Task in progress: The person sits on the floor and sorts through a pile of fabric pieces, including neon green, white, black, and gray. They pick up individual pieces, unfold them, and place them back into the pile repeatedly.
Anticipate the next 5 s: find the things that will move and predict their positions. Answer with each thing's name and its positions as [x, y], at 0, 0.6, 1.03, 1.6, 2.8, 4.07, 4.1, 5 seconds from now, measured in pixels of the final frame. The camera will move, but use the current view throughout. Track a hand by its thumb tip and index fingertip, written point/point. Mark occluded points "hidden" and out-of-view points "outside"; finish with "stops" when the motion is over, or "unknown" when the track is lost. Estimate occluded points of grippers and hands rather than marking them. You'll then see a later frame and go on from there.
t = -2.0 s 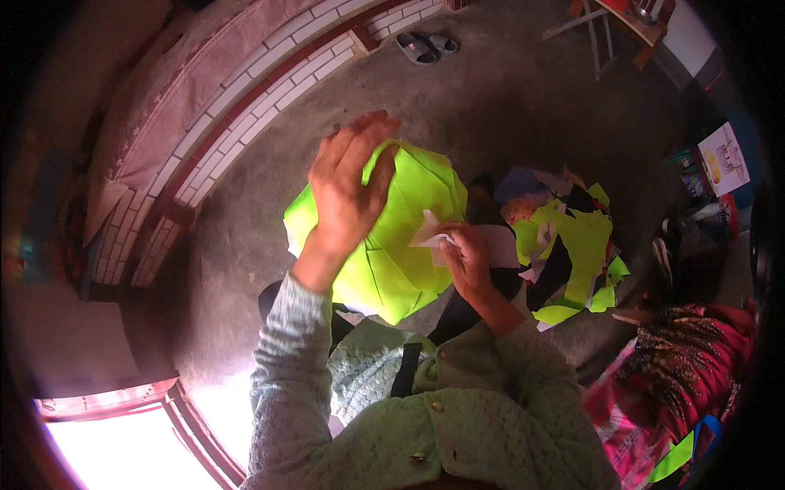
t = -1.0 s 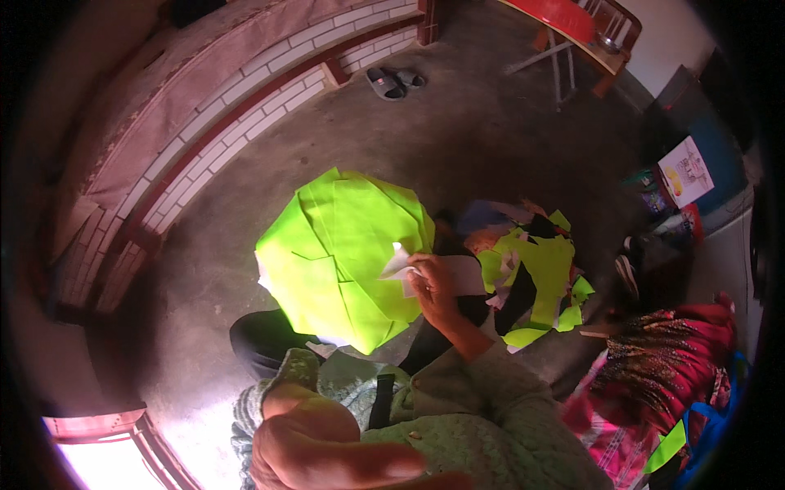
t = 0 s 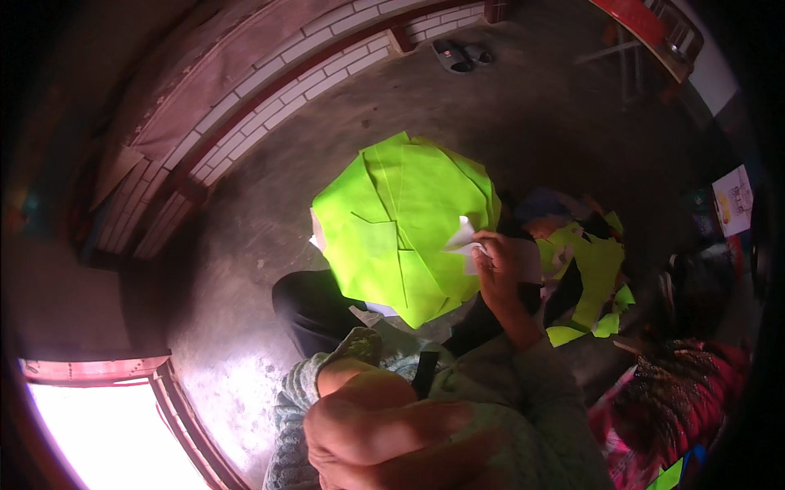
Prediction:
white fabric square: [464, 240] [457, 242] [465, 250] [397, 262] [384, 270] hidden hidden hidden
left hand: [505, 471]/[492, 432] [433, 440]/[440, 439] [409, 258]/[404, 227] [352, 253]/[346, 233] [397, 264]/[375, 237] [456, 247]/[446, 209] [455, 248]/[444, 210] [457, 255]/[436, 217]
right hand: [474, 251]/[476, 240] [476, 250]/[473, 240] [499, 235]/[484, 232] [446, 226]/[433, 218] [420, 286]/[424, 232] [521, 319]/[517, 319] [522, 319]/[518, 319] [569, 293]/[593, 287]

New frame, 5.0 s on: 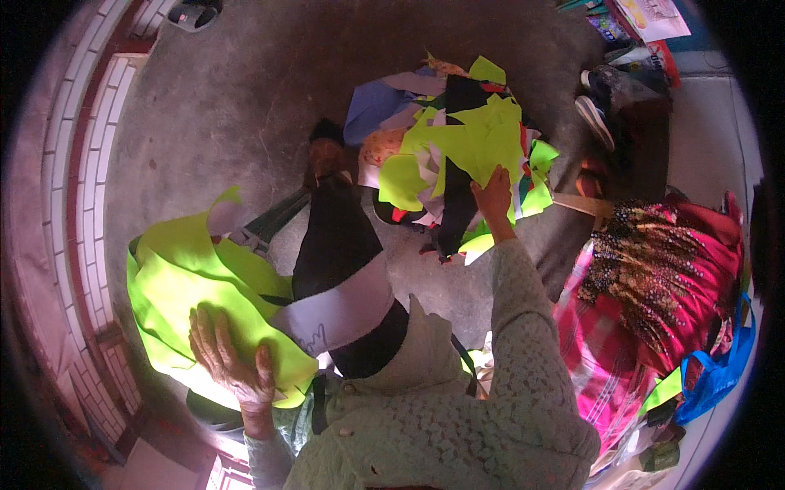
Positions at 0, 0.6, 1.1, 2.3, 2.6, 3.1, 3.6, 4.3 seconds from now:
bunch of neon green fabric scraps: [483, 140] [484, 139] [523, 156] [316, 321] [326, 338] [338, 344] [360, 314] [350, 307]
pointed neon green fabric piece: hidden hidden hidden hidden hidden [252, 406] [260, 396] [218, 395]
left hand: [265, 343]/[219, 312] [263, 347]/[218, 317] [267, 343]/[223, 314] [268, 350]/[215, 322] [280, 384]/[243, 356] [300, 367]/[273, 359] [265, 373]/[252, 374] [205, 373]/[190, 366]
right hand: [472, 186]/[499, 165] [484, 174]/[491, 165] [555, 157]/[546, 149] [379, 267]/[313, 271] [383, 291]/[322, 292] [398, 311]/[350, 287] [403, 269]/[361, 261] [381, 269]/[354, 253]

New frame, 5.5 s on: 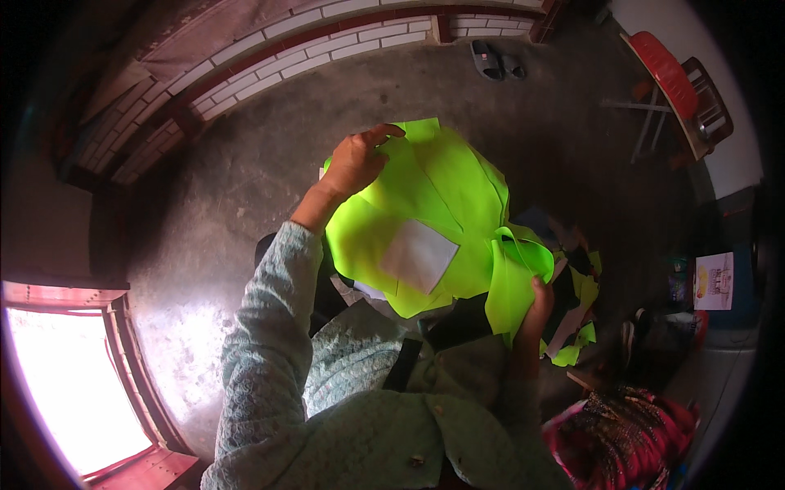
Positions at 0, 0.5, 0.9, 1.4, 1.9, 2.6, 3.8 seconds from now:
bunch of neon green fabric scraps: [515, 274] [517, 274] [518, 276] [518, 275] [517, 278] [505, 290] [487, 316]
small neon green fabric piece: hidden hidden hidden hidden hidden [467, 256] [413, 218]
left hand: [379, 158]/[395, 135] [417, 196]/[426, 167] [424, 220]/[427, 207] [418, 213]/[421, 204] [421, 245]/[419, 233] [476, 296]/[471, 244] [409, 198]/[416, 202]
right hand: [538, 279]/[530, 265] [540, 279]/[532, 264] [541, 279]/[532, 265] [540, 279]/[534, 263] [540, 280]/[537, 263] [530, 303]/[521, 275] [516, 308]/[497, 285]

